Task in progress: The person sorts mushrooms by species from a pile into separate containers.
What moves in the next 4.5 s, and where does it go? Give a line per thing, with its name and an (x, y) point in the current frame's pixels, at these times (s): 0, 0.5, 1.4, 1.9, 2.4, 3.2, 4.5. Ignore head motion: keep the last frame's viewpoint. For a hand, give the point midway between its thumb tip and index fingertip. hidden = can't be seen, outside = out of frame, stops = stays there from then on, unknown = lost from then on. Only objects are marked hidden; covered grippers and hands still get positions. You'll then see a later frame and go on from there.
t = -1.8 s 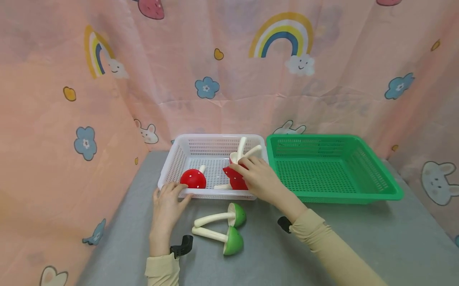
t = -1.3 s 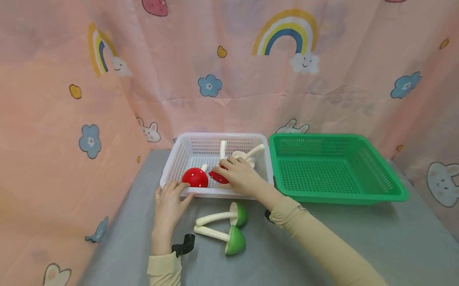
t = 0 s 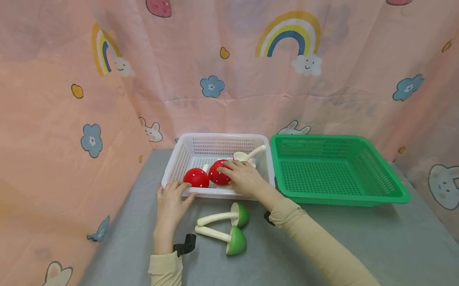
green-capped toy mushroom: (226, 238) (226, 238) (226, 238) (226, 238) (226, 238) (226, 239) (242, 242)
left hand: (201, 190) (201, 190) (206, 191) (226, 197) (233, 219) (232, 239) (247, 240)
right hand: (230, 177) (245, 173) (287, 177) (322, 182) (348, 187) (363, 193) (365, 198)

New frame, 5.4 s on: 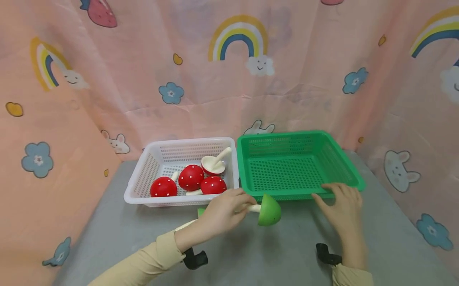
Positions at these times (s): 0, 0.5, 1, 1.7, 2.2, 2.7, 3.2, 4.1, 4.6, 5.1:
green-capped toy mushroom: (257, 209) (275, 189) (281, 178) (285, 184) (284, 187) stops
green-capped toy mushroom: (199, 214) (199, 214) (199, 214) (199, 214) (199, 214) (199, 214) (199, 214) (199, 214) (199, 214) (195, 223)
left hand: (259, 206) (275, 188) (283, 177) (285, 184) (281, 183) (276, 182) (261, 191) (215, 213) (197, 219) (193, 225)

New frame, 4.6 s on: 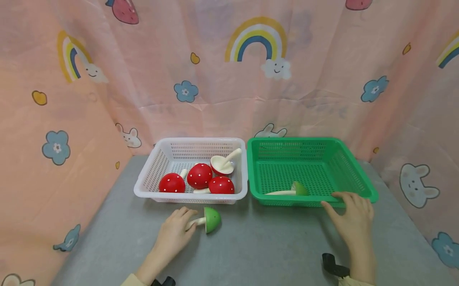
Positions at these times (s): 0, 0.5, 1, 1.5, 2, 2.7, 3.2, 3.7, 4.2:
green-capped toy mushroom: (202, 222) (201, 222) (203, 223) (219, 225) (246, 216) (276, 188) (287, 176) (286, 170) (288, 178)
left hand: (203, 218) (199, 223) (201, 224) (217, 226) (243, 218) (271, 191) (283, 179) (285, 173) (283, 179)

